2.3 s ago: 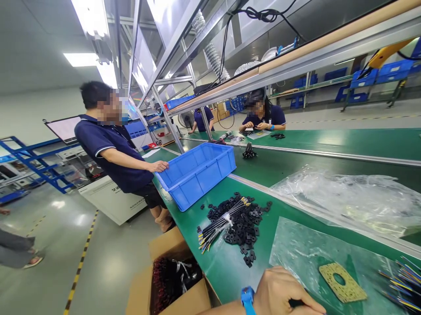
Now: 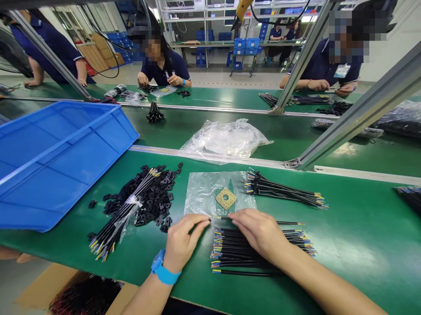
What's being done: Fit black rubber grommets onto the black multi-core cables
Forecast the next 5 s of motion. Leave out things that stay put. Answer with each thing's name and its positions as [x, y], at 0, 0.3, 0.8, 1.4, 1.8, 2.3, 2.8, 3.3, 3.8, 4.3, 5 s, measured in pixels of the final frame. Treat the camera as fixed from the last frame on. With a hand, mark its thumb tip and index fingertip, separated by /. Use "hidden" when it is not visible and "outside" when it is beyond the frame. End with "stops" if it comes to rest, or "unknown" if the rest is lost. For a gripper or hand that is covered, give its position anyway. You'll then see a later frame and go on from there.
black multi-core cable: [260, 220] [270, 212] [271, 218] [259, 220] [259, 223] [270, 227] [262, 230] [260, 234] [269, 221] [296, 196] hidden
black rubber grommet: [209, 220] [206, 221] [200, 212] [208, 208] [209, 212] [216, 218] [222, 227] [225, 234] [241, 216] [263, 187] hidden
left hand: [206, 221]/[208, 220] [212, 224]/[209, 219] [201, 215]/[202, 210] [207, 208]/[206, 204] [209, 212]/[207, 208] [218, 219]/[214, 214] [222, 230]/[218, 225] [229, 237]/[226, 233] [181, 215]/[179, 205] unknown
right hand: [237, 219]/[228, 217] [244, 204]/[236, 201] [248, 208]/[238, 205] [247, 217]/[231, 210] [246, 222]/[230, 214] [246, 231]/[231, 219] [236, 231]/[231, 228] [231, 233]/[227, 242] [249, 218]/[243, 219] [269, 189]/[263, 187] [242, 231]/[242, 230]

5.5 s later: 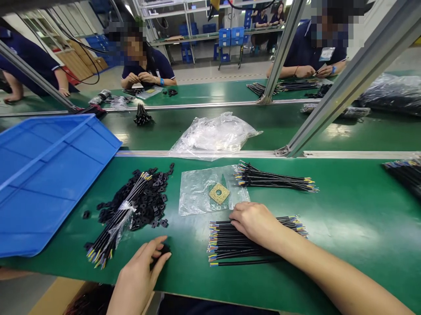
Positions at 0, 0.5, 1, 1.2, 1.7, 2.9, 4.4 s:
black multi-core cable: hidden [261, 209] [265, 211] [269, 209] [247, 215] [248, 226] [253, 221]
black rubber grommet: [164, 249] [190, 208] [193, 208] [193, 207] [198, 213] [209, 227] [223, 222]
left hand: [170, 253]/[168, 243] [188, 213]/[188, 206] [193, 211]/[190, 201] [193, 211]/[192, 202] [197, 216]/[198, 207] [214, 233]/[211, 223] [164, 232]/[159, 218]
right hand: [234, 218]/[235, 223] [237, 203]/[233, 203] [240, 202]/[234, 203] [242, 202]/[235, 201] [230, 217]/[218, 212] [226, 230]/[219, 227] [228, 223]/[225, 225]

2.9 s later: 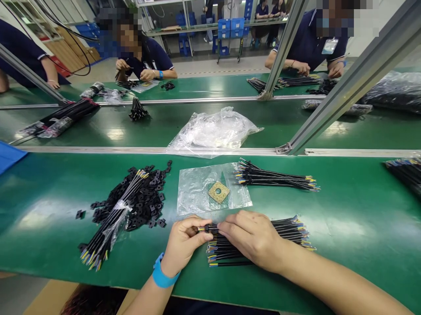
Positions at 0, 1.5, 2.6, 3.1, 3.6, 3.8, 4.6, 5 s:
black rubber grommet: [209, 228] [224, 224] hidden hidden hidden hidden hidden hidden
black multi-core cable: hidden hidden hidden [260, 213] [267, 207] [265, 205] [251, 217] [252, 218]
black rubber grommet: hidden hidden [182, 214] [185, 213] [187, 214] [185, 212] [197, 210] [199, 211]
left hand: [214, 234]/[210, 223] [161, 233]/[156, 219] [181, 217]/[182, 211] [184, 217]/[186, 211] [186, 218]/[185, 211] [185, 216]/[183, 209] [198, 211]/[196, 207] [200, 213]/[197, 208]
right hand: [226, 232]/[219, 228] [228, 225]/[226, 227] [229, 227]/[229, 226] [231, 206]/[228, 207] [237, 203]/[229, 203] [238, 203]/[228, 200] [231, 215]/[216, 211] [234, 220]/[218, 213]

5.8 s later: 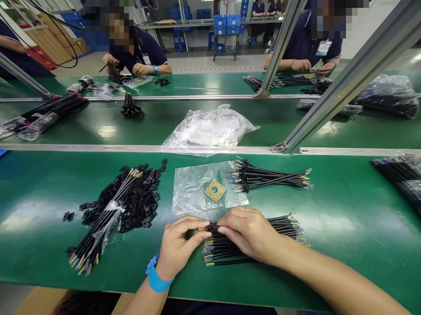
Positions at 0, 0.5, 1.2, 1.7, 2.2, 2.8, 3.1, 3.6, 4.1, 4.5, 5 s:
black multi-core cable: [249, 227] [247, 229] [272, 184] hidden hidden hidden hidden hidden hidden hidden hidden
black rubber grommet: [210, 227] [214, 232] [246, 185] hidden hidden hidden hidden hidden hidden hidden hidden
black multi-core cable: hidden hidden hidden hidden hidden [261, 204] [264, 206] [254, 210] [251, 213] [250, 212] [252, 222]
black rubber grommet: hidden hidden hidden hidden hidden [147, 228] [163, 218] [195, 201] [197, 204] [208, 211] [215, 222]
left hand: [210, 230]/[208, 226] [216, 234]/[214, 229] [189, 216]/[185, 209] [136, 213]/[135, 208] [147, 220]/[143, 213] [146, 231]/[146, 225] [165, 226]/[162, 218] [196, 202]/[192, 198] [197, 205]/[195, 200] [210, 215]/[206, 209] [214, 224]/[214, 219]
right hand: [219, 228]/[217, 229] [215, 231]/[215, 236] [253, 182]/[250, 182] [244, 206]/[246, 207] [234, 223]/[231, 224] [235, 199]/[228, 200] [237, 201]/[230, 202] [232, 203]/[223, 200] [233, 210]/[219, 207] [234, 214]/[221, 211] [223, 222]/[221, 224]

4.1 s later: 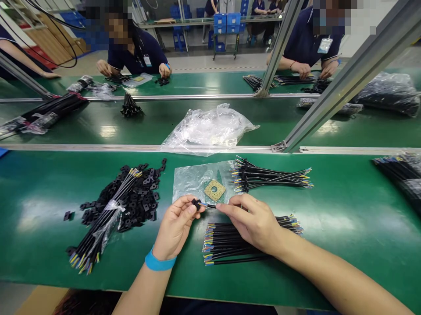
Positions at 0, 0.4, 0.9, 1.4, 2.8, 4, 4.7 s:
black multi-core cable: [250, 213] [249, 212] [251, 222] [249, 223] [275, 179] hidden hidden
black rubber grommet: [196, 204] [207, 211] [214, 221] [216, 224] [249, 176] hidden hidden
left hand: [196, 204]/[195, 200] [209, 214]/[205, 208] [213, 223]/[213, 219] [217, 226]/[215, 217] [185, 201]/[179, 191] [217, 222]/[218, 217] [210, 214]/[212, 219]
right hand: [232, 209]/[218, 206] [233, 213]/[220, 210] [222, 221]/[220, 223] [220, 223]/[218, 228] [251, 180]/[250, 179] [230, 213]/[228, 219] [225, 218]/[225, 220]

